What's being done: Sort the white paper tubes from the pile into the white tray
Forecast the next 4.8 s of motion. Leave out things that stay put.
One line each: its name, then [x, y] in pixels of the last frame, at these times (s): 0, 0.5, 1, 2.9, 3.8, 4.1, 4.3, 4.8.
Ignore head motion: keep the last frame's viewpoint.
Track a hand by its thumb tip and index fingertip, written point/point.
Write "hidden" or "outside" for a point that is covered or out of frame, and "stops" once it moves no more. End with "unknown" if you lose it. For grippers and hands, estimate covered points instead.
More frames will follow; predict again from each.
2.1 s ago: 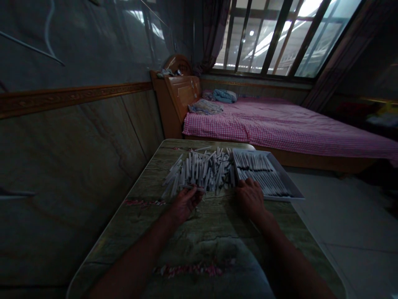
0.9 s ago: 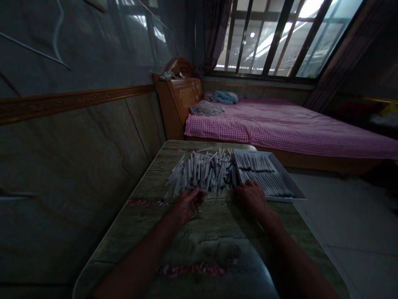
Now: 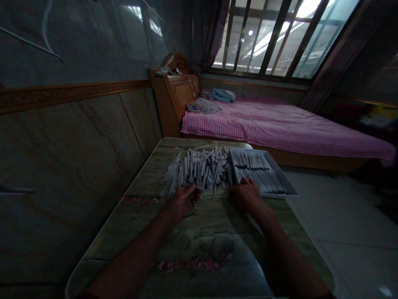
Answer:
left hand: [196, 185]/[195, 186] [197, 185]/[195, 186] [200, 188]/[196, 188] [203, 192]/[198, 192] stops
right hand: [234, 193]/[234, 197] [223, 192]/[221, 192] [211, 192]/[211, 190] unknown

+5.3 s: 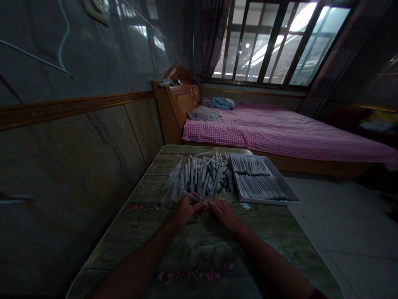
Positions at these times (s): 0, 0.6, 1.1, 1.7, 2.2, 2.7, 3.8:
white paper tube: [197, 199] [210, 199] [225, 189] [230, 188] [216, 181] [204, 191] [201, 196]
left hand: [206, 202]/[201, 202] [208, 204]/[203, 201] [213, 189]/[217, 189] [220, 179]/[222, 180] [202, 185]/[200, 182] [190, 186]/[188, 184] [191, 186]/[190, 186]
right hand: [208, 200]/[209, 216] [214, 196]/[215, 206] [234, 187]/[229, 194] [233, 186]/[229, 195] [224, 190]/[220, 189] [217, 198]/[213, 197] [212, 204]/[209, 203]

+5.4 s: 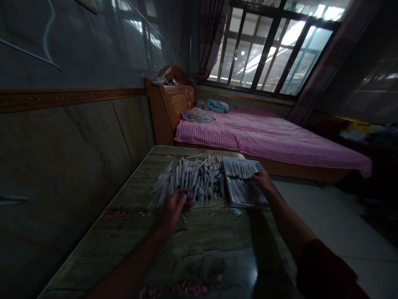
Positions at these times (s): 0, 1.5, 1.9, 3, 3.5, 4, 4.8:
white paper tube: hidden [186, 196] [185, 196] [183, 195] [176, 193] stops
left hand: [188, 194]/[186, 191] [193, 199]/[193, 200] [193, 198]/[192, 200] [193, 199]/[191, 198] [183, 191]/[180, 194] [175, 191]/[175, 192] [179, 190]/[178, 193]
right hand: [253, 176]/[252, 179] [202, 207]/[200, 206] [214, 207]/[209, 200] [219, 207]/[216, 202] [215, 201]/[212, 199] [209, 208]/[202, 207] [209, 207]/[203, 206]

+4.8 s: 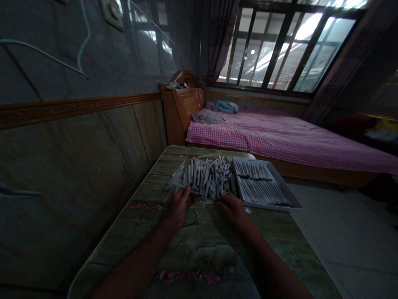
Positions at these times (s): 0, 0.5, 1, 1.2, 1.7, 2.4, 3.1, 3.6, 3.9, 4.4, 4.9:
white paper tube: [188, 189] [203, 199] [195, 193] [195, 193] [197, 194] [197, 195] stops
left hand: [192, 187]/[191, 190] [211, 202]/[209, 202] [200, 192]/[198, 192] [202, 193]/[200, 194] [201, 194]/[200, 194] [203, 194]/[200, 194] [204, 195]/[201, 195] stops
right hand: [220, 204]/[215, 203] [213, 205]/[216, 204] [226, 198]/[221, 195] [227, 199]/[224, 198] [222, 200]/[219, 199] [216, 199]/[217, 196] [213, 200]/[214, 198] [212, 202]/[211, 197] [215, 199]/[215, 196] [213, 200]/[212, 197] [215, 202]/[211, 202]

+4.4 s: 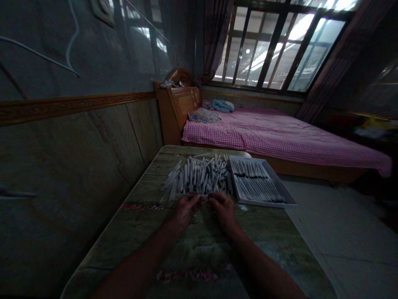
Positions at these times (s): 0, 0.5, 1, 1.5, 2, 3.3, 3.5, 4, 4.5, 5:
left hand: [201, 195]/[198, 195] [201, 196]/[198, 196] [202, 197]/[199, 196] [204, 198]/[200, 197] [205, 198]/[201, 197] [205, 197]/[200, 197] [204, 196]/[200, 197] [204, 197]/[200, 198] [205, 199]/[201, 198] [208, 202]/[203, 199]
right hand: [210, 199]/[209, 196] [212, 200]/[208, 201] [212, 200]/[209, 203] [211, 200]/[210, 205] [211, 199]/[211, 207] [211, 199]/[212, 208] [210, 199]/[211, 206] [209, 200]/[211, 211] [210, 199]/[212, 213] [211, 199]/[212, 208]

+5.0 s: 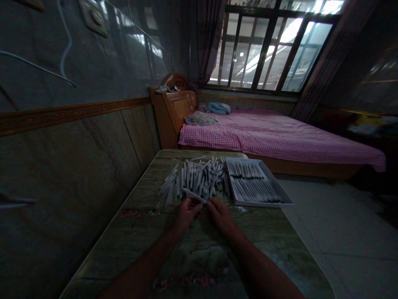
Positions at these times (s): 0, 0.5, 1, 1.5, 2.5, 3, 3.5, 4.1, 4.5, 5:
white paper tube: [195, 196] [225, 195] [224, 192] [203, 190] [195, 196] [193, 198] [194, 200] [195, 195] [242, 177] [258, 179]
left hand: [204, 205]/[200, 203] [213, 190]/[217, 189] [214, 188]/[215, 187] [205, 199]/[197, 193] [178, 191]/[177, 192] [181, 192]/[178, 192] [184, 193]/[181, 193] [182, 190]/[180, 187] [188, 193]/[185, 191] [191, 195]/[188, 194]
right hand: [207, 202]/[209, 212] [234, 190]/[226, 195] [230, 190]/[225, 196] [213, 198]/[211, 205] [209, 204]/[205, 203] [208, 206]/[203, 202] [208, 206]/[206, 212] [205, 207]/[208, 212] [249, 173]/[247, 178] [268, 176]/[268, 177]

